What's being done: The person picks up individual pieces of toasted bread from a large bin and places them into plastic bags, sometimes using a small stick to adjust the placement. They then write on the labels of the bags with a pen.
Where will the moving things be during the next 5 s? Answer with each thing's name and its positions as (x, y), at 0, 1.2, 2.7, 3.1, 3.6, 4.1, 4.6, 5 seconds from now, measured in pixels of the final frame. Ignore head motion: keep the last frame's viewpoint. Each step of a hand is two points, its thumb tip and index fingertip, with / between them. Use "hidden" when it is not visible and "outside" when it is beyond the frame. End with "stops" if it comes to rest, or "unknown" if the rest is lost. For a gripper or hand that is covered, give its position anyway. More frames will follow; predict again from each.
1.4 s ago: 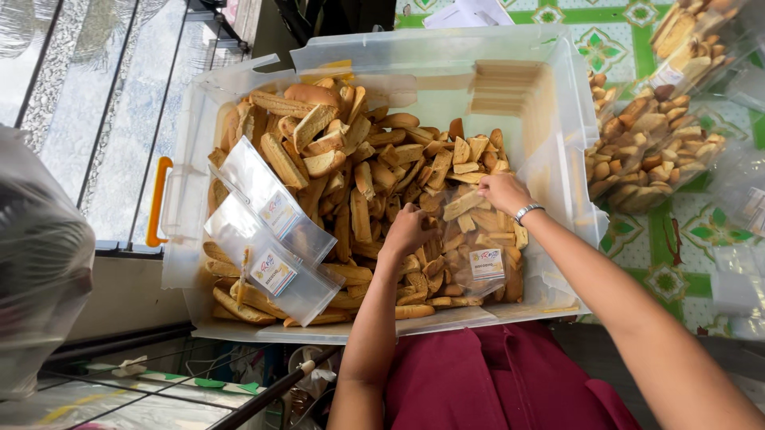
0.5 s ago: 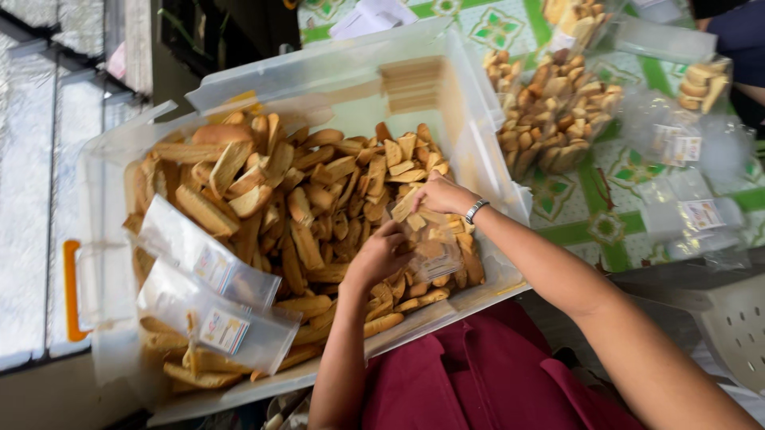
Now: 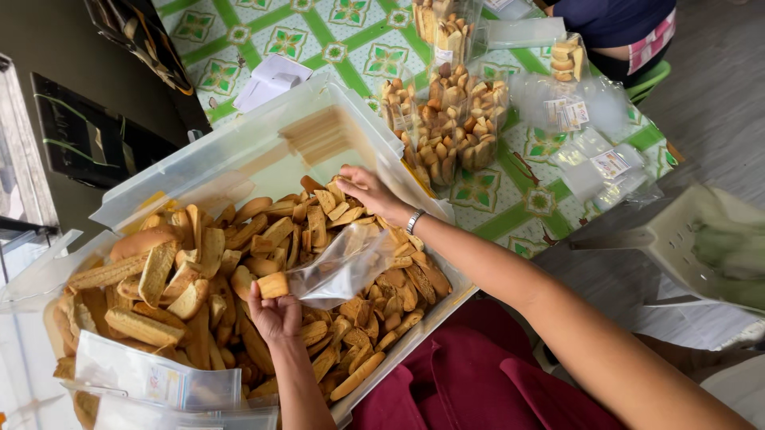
clear labelled plastic bag: (344, 265) (315, 223) (307, 249) (302, 195) (322, 186) (315, 183) (309, 175) (305, 180)
long toasted bread slice: (274, 285) (189, 376) (315, 227) (309, 195) (318, 191) (325, 193) (321, 185) (311, 191)
pale toasted bread slice: hidden hidden hidden hidden hidden hidden (171, 219) (191, 195)
left hand: (252, 287)/(260, 282) (159, 410)/(141, 416) (312, 216)/(317, 200) (175, 230)/(183, 217) (157, 261)/(131, 236) (141, 264)/(122, 253) (154, 232)/(150, 209) (182, 199)/(171, 180)
right hand: (339, 183)/(339, 172) (358, 139)/(345, 156) (379, 206)/(331, 157) (368, 148)/(340, 139) (373, 143)/(357, 136) (367, 143)/(352, 140) (365, 134)/(346, 137) (364, 136)/(338, 125)

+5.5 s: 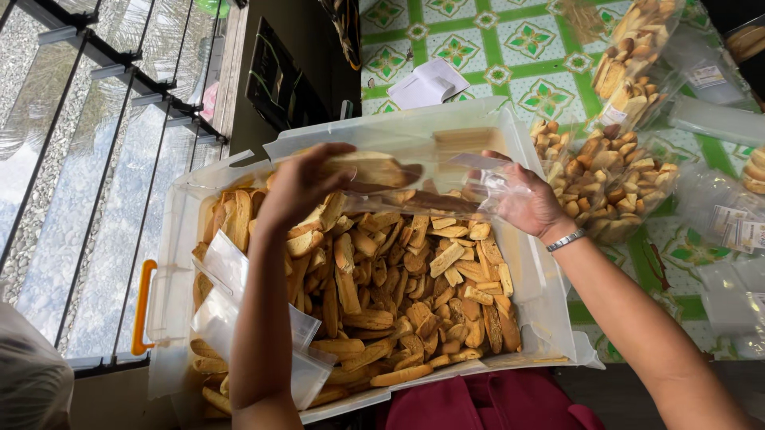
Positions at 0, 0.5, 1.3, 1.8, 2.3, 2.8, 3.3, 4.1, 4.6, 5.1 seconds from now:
clear labelled plastic bag: (436, 185) (431, 203) (445, 188) (444, 191) (447, 193) (457, 181) (441, 196) (432, 206) (446, 202) (445, 186)
pale toasted bread slice: (368, 171) (456, 212) (464, 197) (462, 200) (464, 200) (476, 188) (465, 209) (459, 216) hidden hidden
handful of toasted bread slices: hidden hidden (304, 243) (316, 235) (302, 173) (324, 165) (350, 197) (377, 200) (471, 194) (475, 181)
left hand: (351, 175)/(353, 151) (375, 177)/(384, 164) (300, 261)/(290, 219) (320, 234)/(299, 210) (302, 200)/(281, 172) (319, 200)/(295, 167) (334, 222)/(335, 184) (359, 230)/(359, 192) (362, 179)/(367, 158) (308, 245)/(311, 232)
right hand: (519, 166)/(484, 155) (517, 170)/(478, 158) (538, 163)/(497, 146) (533, 163)/(492, 148) (537, 166)/(496, 150) (552, 162)/(513, 142) (520, 189)/(489, 154) (523, 185)/(483, 158) (518, 182)/(479, 172) (529, 169)/(485, 162)

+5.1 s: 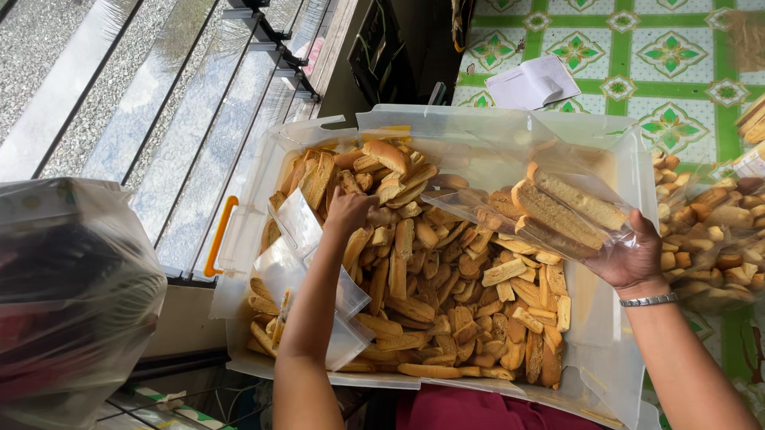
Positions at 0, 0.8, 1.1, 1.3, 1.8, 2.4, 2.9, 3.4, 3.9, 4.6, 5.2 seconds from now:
clear labelled plastic bag: (532, 203) (541, 203) (541, 202) (540, 205) (533, 196) (532, 197) (524, 201) (523, 221) (552, 203) (551, 197) (549, 196)
handful of toasted bread slices: (313, 177) (335, 162) (327, 170) (347, 182) (362, 140) (413, 140) (444, 173) (560, 229) (578, 220) (571, 221) (572, 219)
left hand: (370, 223)/(375, 211) (356, 170)/(324, 156) (352, 195)/(312, 180) (356, 202)/(330, 177) (368, 162)/(349, 139) (412, 158)/(395, 116) (444, 189)/(435, 155) (528, 262)/(544, 192) (381, 200)/(388, 181) (344, 167)/(324, 160) (361, 167)/(343, 166)
right hand: (639, 210)/(583, 189) (644, 213)/(589, 193) (643, 213)/(591, 194) (642, 214)/(587, 194) (634, 212)/(584, 195) (630, 215)/(594, 188) (621, 221)/(584, 189) (630, 213)/(575, 192) (658, 207)/(600, 190) stops

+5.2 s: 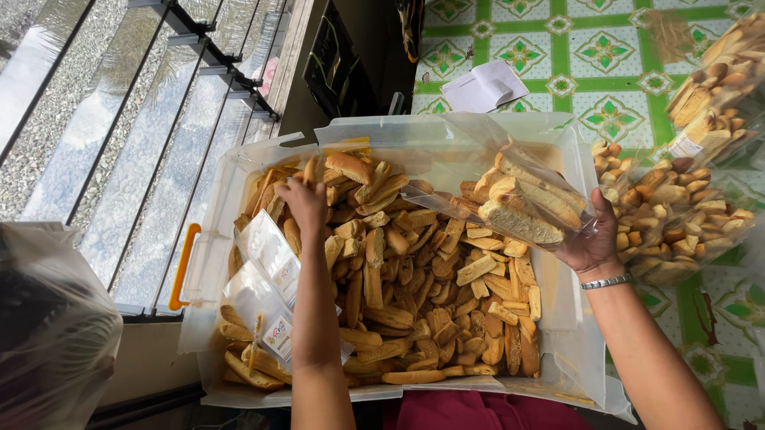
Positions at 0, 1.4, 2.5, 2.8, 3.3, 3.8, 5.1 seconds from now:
clear labelled plastic bag: (502, 191) (503, 197) (503, 204) (485, 212) (548, 226) (579, 244) (609, 273)
handful of toasted bread slices: (308, 174) (385, 175) (503, 210) (489, 225) (546, 235) (576, 260) hidden
left hand: (322, 183)/(304, 183) (375, 218)/(367, 188) (466, 194)/(484, 191) (460, 220)/(474, 191) (332, 173)/(313, 142) (516, 275)/(573, 244) (572, 253)/(619, 213)
right hand: (600, 191)/(546, 181) (605, 205)/(565, 169) (589, 185)/(532, 181) (575, 188)/(527, 187) (588, 194)/(550, 187) (596, 203)/(551, 196) (588, 206)/(538, 200)

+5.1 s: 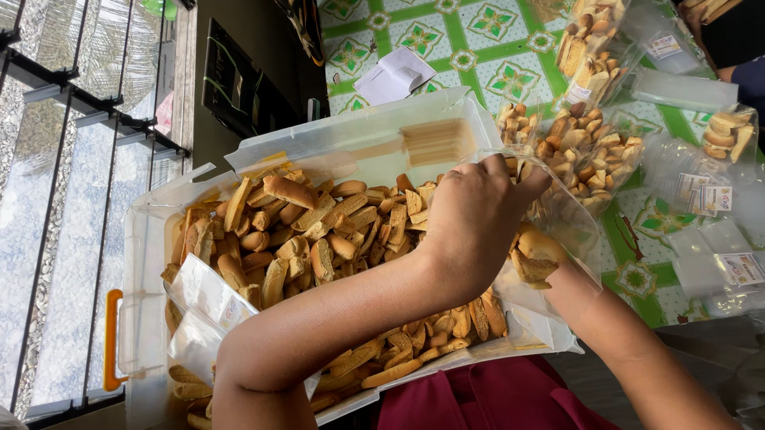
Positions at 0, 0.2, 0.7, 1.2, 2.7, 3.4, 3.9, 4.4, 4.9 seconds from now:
clear labelled plastic bag: (538, 227) (533, 222) (493, 198) (520, 223) (449, 195) (423, 204) (407, 208) stops
left hand: (496, 218)/(526, 171) (493, 217)/(517, 174) (423, 198)/(474, 129) (465, 209)/(473, 195) (434, 217)/(454, 194) (402, 197)/(405, 177) (391, 192)/(386, 208) (396, 222)/(399, 184) (357, 206)/(360, 203)
right hand: (510, 170)/(465, 175) (508, 168)/(463, 173) (503, 166)/(456, 173) (508, 170)/(458, 177) (484, 154)/(427, 170) (485, 153)/(436, 158) (476, 173)/(451, 184) (507, 162)/(445, 162) (499, 165)/(436, 161)

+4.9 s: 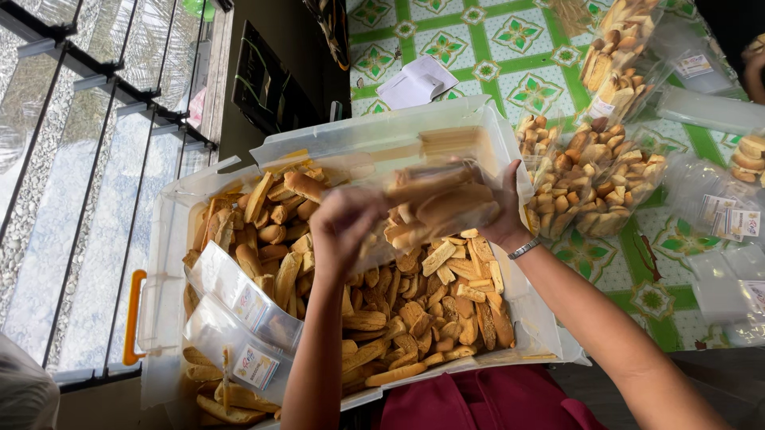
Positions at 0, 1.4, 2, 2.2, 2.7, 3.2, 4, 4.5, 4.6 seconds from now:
clear labelled plastic bag: (424, 209) (389, 279) stops
brown crusty bread piece: hidden (377, 241) (441, 187) (440, 186) (443, 178) (436, 167) (417, 183) (282, 283) (281, 278)
left hand: (374, 206)/(378, 204) (386, 274)/(384, 263) (228, 367)/(225, 376) (219, 376)/(222, 378) (219, 367)/(220, 367) (220, 346)/(217, 360) (223, 316)/(219, 336) (231, 300)/(216, 319) (226, 294)/(211, 310)
right hand: (517, 169)/(453, 165) (382, 225)/(375, 238) (438, 176)/(428, 178) (436, 174)/(424, 177) (439, 164)/(426, 169) (433, 154)/(420, 158) (410, 170)/(405, 179) (282, 316)/(289, 281) (278, 313)/(280, 281)

